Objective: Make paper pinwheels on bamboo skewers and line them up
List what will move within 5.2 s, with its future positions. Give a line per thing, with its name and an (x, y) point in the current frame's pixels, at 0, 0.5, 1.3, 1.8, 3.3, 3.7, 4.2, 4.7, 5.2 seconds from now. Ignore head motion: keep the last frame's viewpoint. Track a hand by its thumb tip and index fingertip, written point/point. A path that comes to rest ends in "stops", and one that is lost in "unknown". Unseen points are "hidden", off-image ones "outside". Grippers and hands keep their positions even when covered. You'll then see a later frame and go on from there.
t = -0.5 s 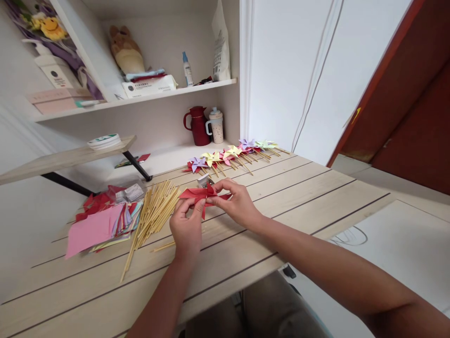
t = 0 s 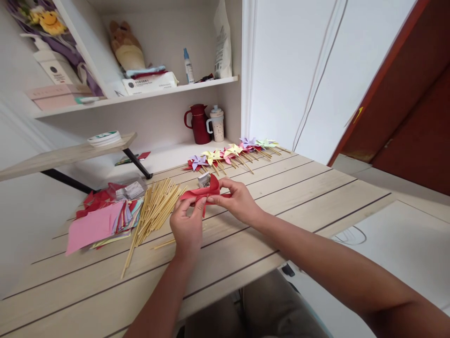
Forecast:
red paper pinwheel: (202, 192) (201, 193) (213, 199) (215, 199) (217, 206) (205, 196) (215, 204) (213, 204) (216, 205)
left hand: (203, 198)/(203, 200) (203, 199)/(202, 201) (201, 204)/(209, 201) (200, 207)/(211, 203) (198, 206)/(205, 204) (203, 198)/(204, 201) (200, 204)/(204, 197) (201, 206)/(207, 203) (201, 208)/(212, 204)
right hand: (206, 199)/(210, 196) (206, 199)/(212, 196) (207, 202)/(212, 198) (211, 201)/(215, 192) (210, 203)/(212, 204) (208, 198)/(214, 197) (213, 200)/(212, 203) (213, 201)/(214, 200) (214, 200)/(213, 204)

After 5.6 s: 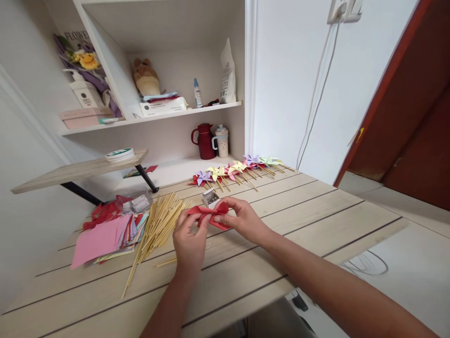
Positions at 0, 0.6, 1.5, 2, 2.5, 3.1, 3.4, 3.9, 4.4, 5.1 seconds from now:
red paper pinwheel: (210, 213) (214, 209) (214, 216) (217, 224) (230, 203) (224, 212) stops
short bamboo skewer: (169, 261) (169, 261) (169, 261) (169, 261) (169, 261) (169, 261) (169, 261) (169, 261) (169, 261) (196, 243)
left hand: (208, 215)/(208, 216) (203, 211)/(211, 216) (213, 218)/(213, 218) (209, 222)/(214, 221) (175, 215)/(185, 213) (132, 246)/(138, 245) (157, 245)/(161, 248) (188, 260)/(191, 263) (192, 253)/(196, 256) (187, 245)/(190, 248)
right hand: (213, 219)/(219, 217) (215, 213)/(219, 213) (219, 215)/(220, 217) (226, 215)/(220, 221) (230, 203)/(233, 203) (225, 210)/(227, 210) stops

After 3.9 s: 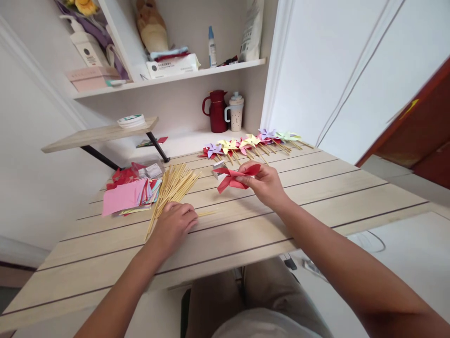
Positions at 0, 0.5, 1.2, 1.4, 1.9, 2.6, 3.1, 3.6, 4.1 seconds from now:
red paper pinwheel: (235, 177) (234, 178) (235, 177) (234, 176) (230, 182) (230, 181) (236, 173) (251, 153) (247, 156)
short bamboo skewer: (201, 215) (201, 215) (205, 206) (202, 205) (198, 208) (198, 208) (195, 200) (232, 190) (241, 188)
left hand: (197, 219)/(199, 222) (201, 214)/(204, 217) (196, 208)/(199, 211) (193, 203)/(195, 208) (194, 195)/(196, 186) (189, 214)/(189, 213) (184, 204)/(187, 210) (229, 196)/(231, 198) (237, 196)/(239, 201)
right hand: (236, 177)/(239, 178) (236, 178)/(239, 177) (236, 179)/(239, 178) (236, 178)/(239, 176) (232, 183)/(235, 182) (233, 182)/(235, 181) (237, 175)/(239, 175) (250, 158)/(252, 160) (248, 160)/(249, 161)

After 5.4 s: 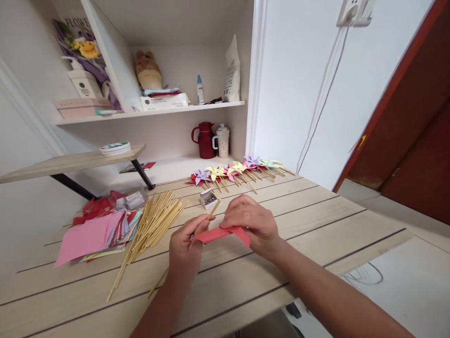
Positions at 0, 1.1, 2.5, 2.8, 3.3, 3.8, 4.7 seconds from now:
short bamboo skewer: (210, 214) (210, 211) (218, 219) stops
left hand: (208, 222)/(213, 220) (203, 224)/(207, 217) (202, 231)/(213, 230) (202, 230)/(212, 231) (202, 231)/(213, 228) (202, 232)/(213, 231) (201, 233)/(214, 232)
right hand: (227, 230)/(220, 229) (229, 222)/(223, 222) (231, 219)/(224, 222) stops

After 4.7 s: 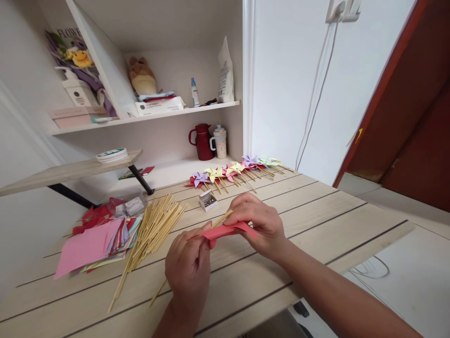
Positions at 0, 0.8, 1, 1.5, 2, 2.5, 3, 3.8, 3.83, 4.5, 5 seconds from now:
red paper pinwheel: (225, 231) (225, 230) (225, 231) (225, 230) (225, 231) (225, 231) (225, 231) (219, 232) (219, 231) (216, 230) (225, 236)
short bamboo skewer: (220, 221) (220, 221) (219, 221) (220, 220) (220, 222) (220, 222) (220, 222) (223, 220) (224, 220) (221, 227) (219, 233)
left hand: (201, 237)/(214, 236) (202, 236)/(213, 229) (201, 236)/(213, 231) (201, 237)/(212, 235) (201, 238)/(213, 231) (200, 238)/(212, 232) (200, 238)/(211, 240) (200, 242)/(207, 238) (200, 243)/(207, 239) (199, 248)/(208, 238) (202, 245)/(210, 244)
right hand: (230, 221)/(224, 226) (233, 222)/(225, 226) (232, 222)/(224, 226) (233, 220)/(225, 225) (232, 223)/(226, 227) (234, 223)/(226, 227) (234, 218)/(226, 225) (233, 223)/(231, 226) (232, 224)/(233, 225) (230, 222)/(222, 215) (239, 220)/(228, 223)

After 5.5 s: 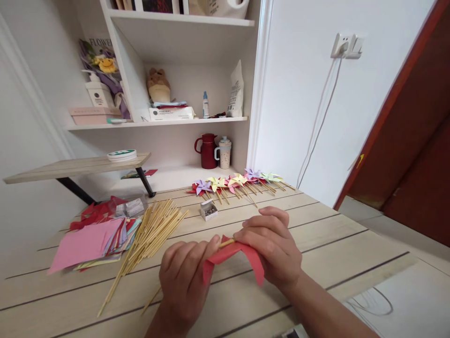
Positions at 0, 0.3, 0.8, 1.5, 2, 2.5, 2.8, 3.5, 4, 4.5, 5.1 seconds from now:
red paper pinwheel: (232, 252) (230, 249) (232, 248) (221, 234) (213, 216) (191, 204) (181, 203) (186, 205) (188, 203) (188, 204) (179, 203)
short bamboo skewer: (225, 243) (223, 241) (225, 242) (211, 245) (204, 247) (190, 238) (189, 234) (194, 217) (194, 213) (193, 216) (197, 225)
left hand: (209, 252)/(219, 239) (204, 250)/(215, 237) (202, 252)/(213, 245) (203, 241)/(212, 248) (201, 228)/(207, 236) (192, 223)/(191, 221) (188, 219)/(185, 222) (197, 221)/(201, 218) (209, 227)/(208, 235) (211, 228)/(213, 235) (207, 226)/(213, 229)
right hand: (243, 239)/(235, 239) (247, 235)/(235, 234) (248, 233)/(237, 234) (239, 222)/(231, 227) (259, 199)/(256, 181) (211, 227)/(218, 240) (197, 249)/(201, 256) (200, 240)/(205, 255) (201, 239)/(206, 254) (202, 240)/(209, 253) (203, 240)/(207, 247)

